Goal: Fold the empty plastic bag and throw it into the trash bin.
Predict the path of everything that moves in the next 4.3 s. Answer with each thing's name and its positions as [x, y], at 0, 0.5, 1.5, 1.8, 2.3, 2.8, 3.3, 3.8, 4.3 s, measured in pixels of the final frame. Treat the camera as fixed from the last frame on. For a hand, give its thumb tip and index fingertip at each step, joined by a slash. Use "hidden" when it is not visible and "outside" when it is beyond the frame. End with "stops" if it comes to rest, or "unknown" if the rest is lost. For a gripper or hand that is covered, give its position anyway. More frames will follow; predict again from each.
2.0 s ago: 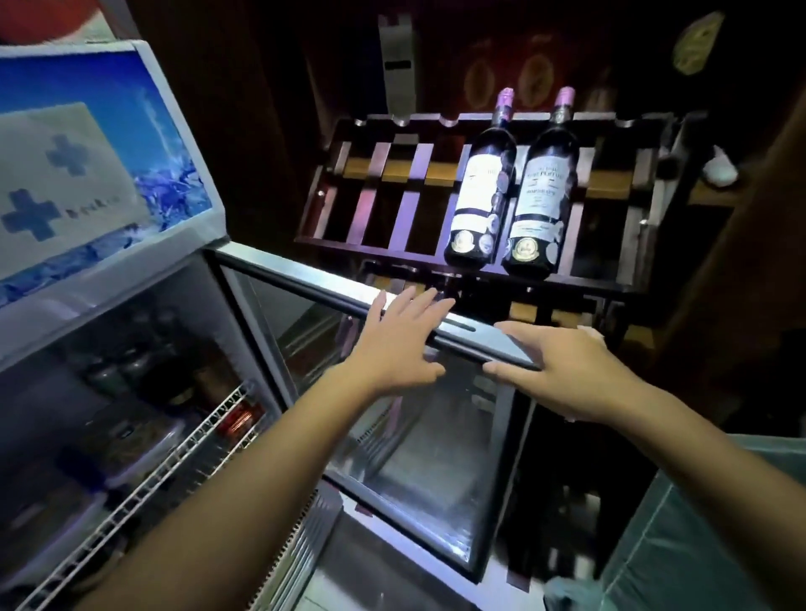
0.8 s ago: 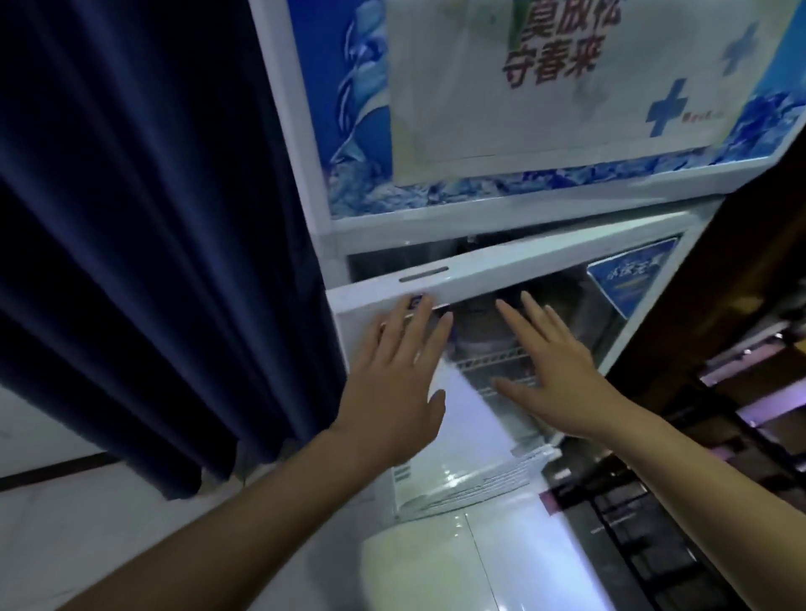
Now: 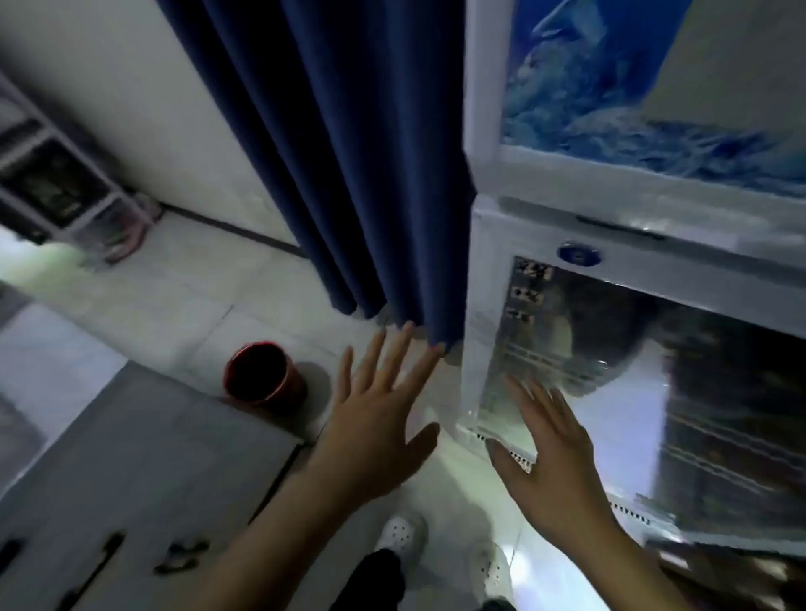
left hand: [439, 421]/[437, 339] [136, 604]/[73, 566] outside outside outside outside outside outside outside
right hand: [485, 438]/[505, 375] [205, 506]/[199, 456] outside outside outside outside outside outside outside

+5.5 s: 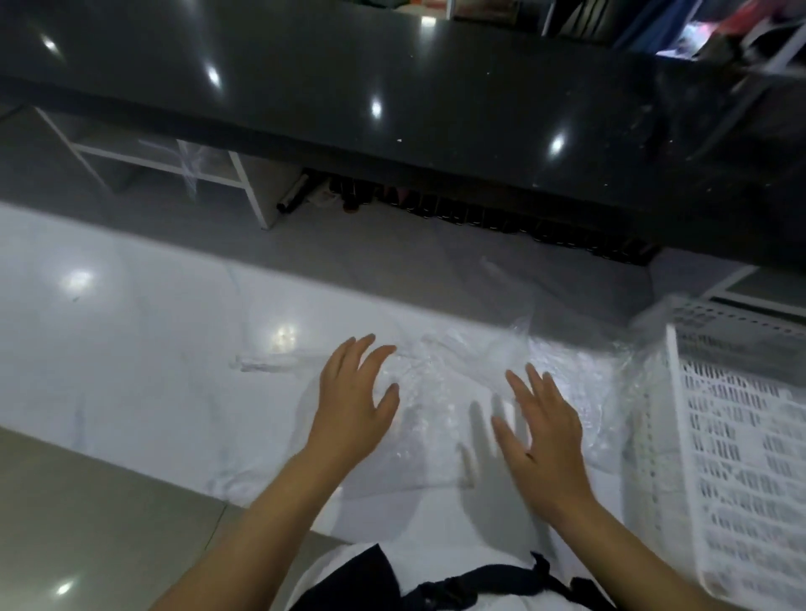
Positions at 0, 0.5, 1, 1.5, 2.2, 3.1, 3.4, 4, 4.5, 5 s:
clear plastic bag: [428, 409] [443, 387] [362, 403] [344, 416] [366, 416] [369, 415] [374, 422] [341, 471] [362, 446] [356, 410]
left hand: [394, 384]/[389, 347] [449, 309]/[451, 305] [273, 458]/[290, 444] [199, 477]/[225, 397] [329, 388]/[304, 350] [380, 379]/[377, 355] [378, 375]/[396, 355] [374, 512]/[402, 482] [361, 379]/[373, 366] [350, 343]/[357, 344]
right hand: [499, 415]/[507, 370] [548, 451]/[564, 400] [400, 381]/[408, 338] [374, 403]/[391, 354] [406, 388]/[422, 348] [391, 487]/[396, 426] [390, 486]/[395, 423] [405, 467]/[414, 415] [413, 538]/[400, 500] [369, 494]/[381, 432]

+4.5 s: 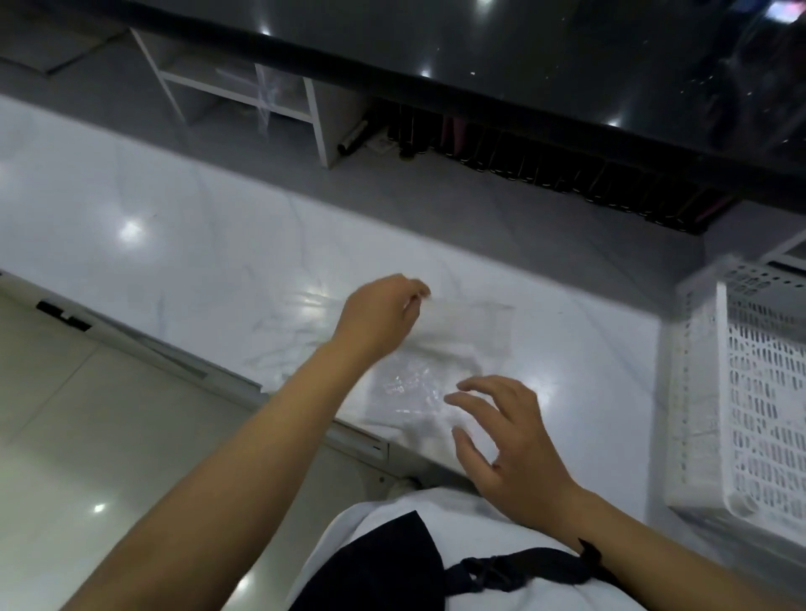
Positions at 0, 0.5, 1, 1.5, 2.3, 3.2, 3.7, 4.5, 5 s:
clear plastic bag: [409, 359] [403, 332] [402, 331] [399, 360] [370, 371] [417, 370] [408, 390] [496, 275] [528, 328]
left hand: [414, 297]/[425, 289] [400, 275]/[406, 278] [411, 281]/[422, 277] [428, 363]/[448, 334] [429, 348]/[434, 312] [410, 352]/[408, 307] [395, 370]/[405, 348] [473, 279]/[469, 249] [506, 323]/[508, 274]
right hand: [456, 427]/[447, 397] [413, 398]/[426, 351] [408, 374]/[410, 334] [461, 369]/[475, 337] [440, 353]/[447, 318] [481, 336]/[491, 301] [488, 327]/[504, 296] [502, 299]/[498, 286] [551, 328]/[557, 291]

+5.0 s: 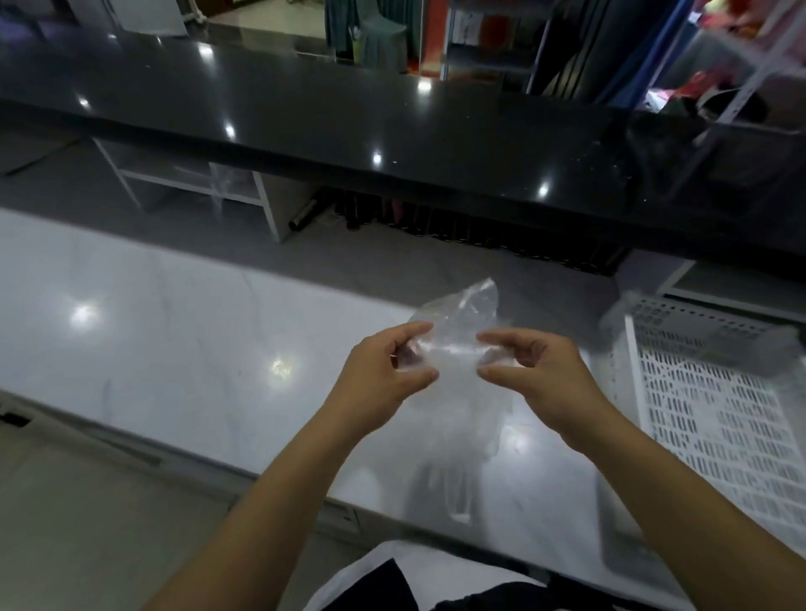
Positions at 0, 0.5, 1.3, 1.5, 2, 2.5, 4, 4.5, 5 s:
clear plastic bag: [456, 372] [479, 427] [412, 457] [407, 455] [420, 458] [444, 465] [461, 497] [624, 479] outside
left hand: [437, 369]/[434, 325] [441, 381]/[433, 371] [378, 400]/[397, 396] [394, 419]/[403, 400] [403, 421]/[430, 391] [429, 443]/[438, 399] [442, 520]/[456, 472] [494, 487]/[524, 496] outside
right hand: [474, 369]/[474, 336] [511, 394]/[518, 390] [424, 464]/[415, 428] [414, 483]/[402, 434] [435, 476]/[413, 448] [473, 491]/[455, 457] [485, 458]/[492, 455] [689, 487]/[719, 475] outside

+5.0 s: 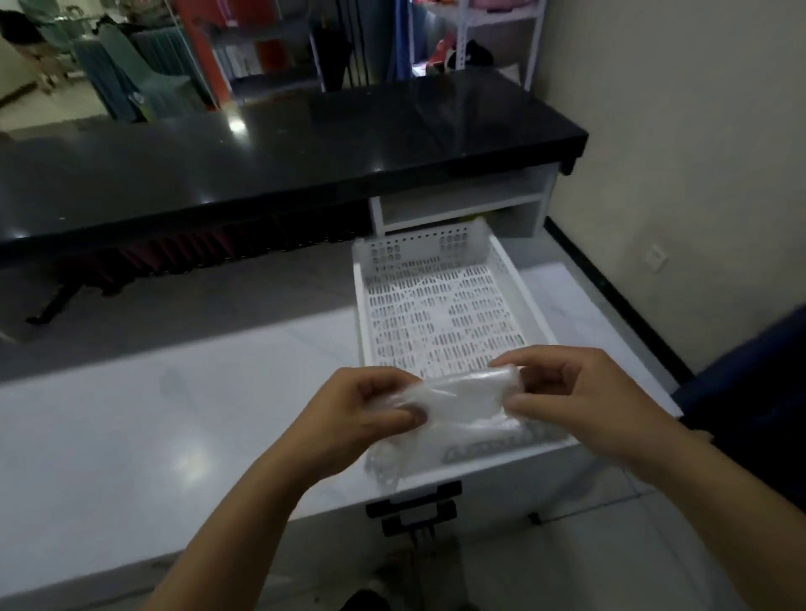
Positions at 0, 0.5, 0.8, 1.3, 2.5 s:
clear plastic bag: [456, 416] [561, 466] [601, 502] outside [606, 380]
left hand: [423, 412]/[432, 395] [533, 446]/[551, 438] [562, 453]/[592, 440] [788, 459]/outside [649, 419]/[613, 395]
right hand: [504, 407]/[491, 368] [624, 478]/[618, 479] [680, 532]/[669, 522] outside [715, 412]/[710, 403]

